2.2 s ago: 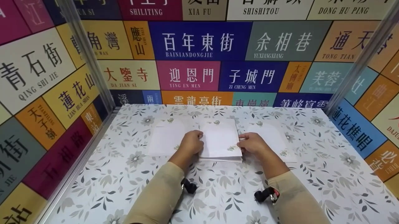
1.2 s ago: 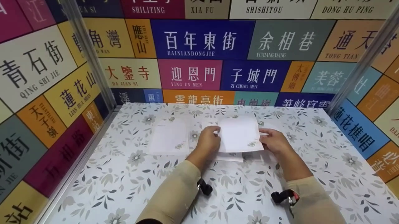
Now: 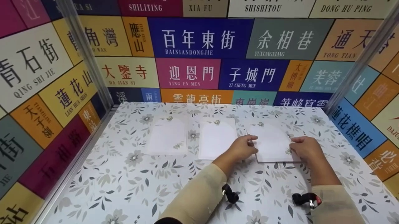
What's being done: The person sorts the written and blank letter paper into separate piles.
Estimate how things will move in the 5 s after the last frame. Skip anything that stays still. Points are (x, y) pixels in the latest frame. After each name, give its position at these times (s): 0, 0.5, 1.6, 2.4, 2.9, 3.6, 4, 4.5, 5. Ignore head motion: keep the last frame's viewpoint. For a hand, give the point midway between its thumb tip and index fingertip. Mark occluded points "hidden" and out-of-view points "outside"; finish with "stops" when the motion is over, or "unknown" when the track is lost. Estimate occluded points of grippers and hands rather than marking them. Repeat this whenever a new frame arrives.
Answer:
left hand: (261, 141) (260, 141) (224, 127) (210, 127) (215, 141) (215, 145) (214, 143) (214, 142) (212, 135)
right hand: (295, 139) (291, 140) (254, 126) (235, 131) (235, 144) (236, 146) (236, 144) (236, 144) (238, 140)

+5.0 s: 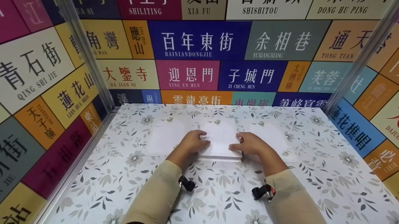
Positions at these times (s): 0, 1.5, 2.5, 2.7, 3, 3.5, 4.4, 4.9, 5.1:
blank floral letter sheet: (220, 137) (221, 131) (253, 131) (259, 132) (267, 133) (268, 137) (268, 140) stops
left hand: (212, 135) (206, 131) (235, 130) (242, 131) (250, 132) (251, 136) (256, 141) (250, 136) (244, 134)
right hand: (237, 140) (244, 129) (276, 130) (283, 131) (291, 133) (292, 135) (291, 140) (278, 133) (270, 132)

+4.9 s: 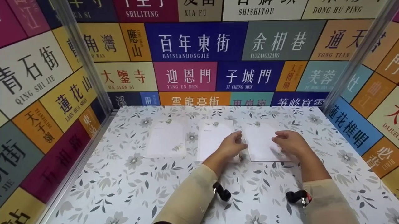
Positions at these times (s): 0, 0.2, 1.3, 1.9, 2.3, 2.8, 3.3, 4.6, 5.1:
written floral letter sheet: (215, 139) (215, 139) (215, 139) (215, 139) (215, 139) (217, 141) (218, 140) (217, 139) (208, 132)
left hand: (248, 136) (242, 134) (207, 127) (214, 145) (214, 147) (214, 147) (213, 146) (203, 135) (194, 130)
right hand: (277, 133) (269, 132) (233, 133) (233, 149) (234, 149) (233, 148) (234, 148) (240, 139) (232, 133)

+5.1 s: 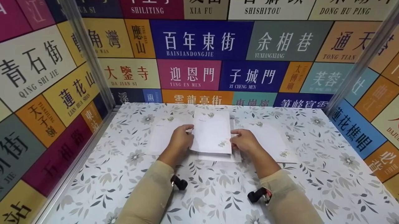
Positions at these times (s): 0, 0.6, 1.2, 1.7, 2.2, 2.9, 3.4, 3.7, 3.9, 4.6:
written floral letter sheet: (211, 131) (186, 128) (174, 129) (172, 133) (169, 135) stops
left hand: (196, 128) (171, 125) (158, 128) (156, 131) (160, 129) (191, 127) (205, 127) (209, 129) (213, 131) (216, 146)
right hand: (234, 133) (207, 129) (194, 131) (193, 133) (195, 133) (221, 129) (237, 129) (236, 131) (234, 134) (234, 148)

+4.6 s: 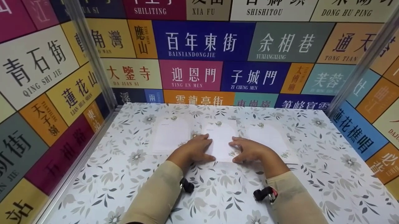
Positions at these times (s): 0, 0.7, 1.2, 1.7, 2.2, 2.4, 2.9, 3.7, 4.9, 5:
written floral letter sheet: (221, 141) (222, 141) (222, 140) (222, 140) (223, 139) (223, 139) (220, 139) (212, 130) (175, 128) (175, 128)
left hand: (218, 146) (218, 145) (216, 144) (216, 144) (213, 136) (209, 134) (207, 134) (196, 126) (158, 126) (158, 126)
right hand: (235, 149) (235, 148) (236, 147) (238, 146) (242, 136) (244, 139) (244, 140) (234, 132) (196, 132) (195, 132)

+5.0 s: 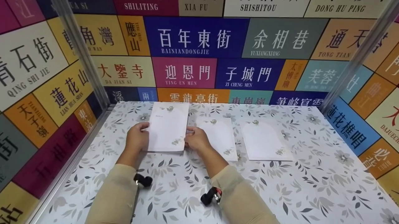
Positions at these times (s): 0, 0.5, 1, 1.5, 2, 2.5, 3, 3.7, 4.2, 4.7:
written floral letter sheet: (168, 127) (166, 133) stops
left hand: (152, 125) (151, 129) (151, 128) (165, 123) (191, 123) (204, 124) (210, 128) (214, 145) (214, 144) (213, 141)
right hand: (190, 131) (187, 134) (188, 133) (196, 128) (220, 126) (236, 126) (236, 130) (231, 147) (230, 146) (233, 143)

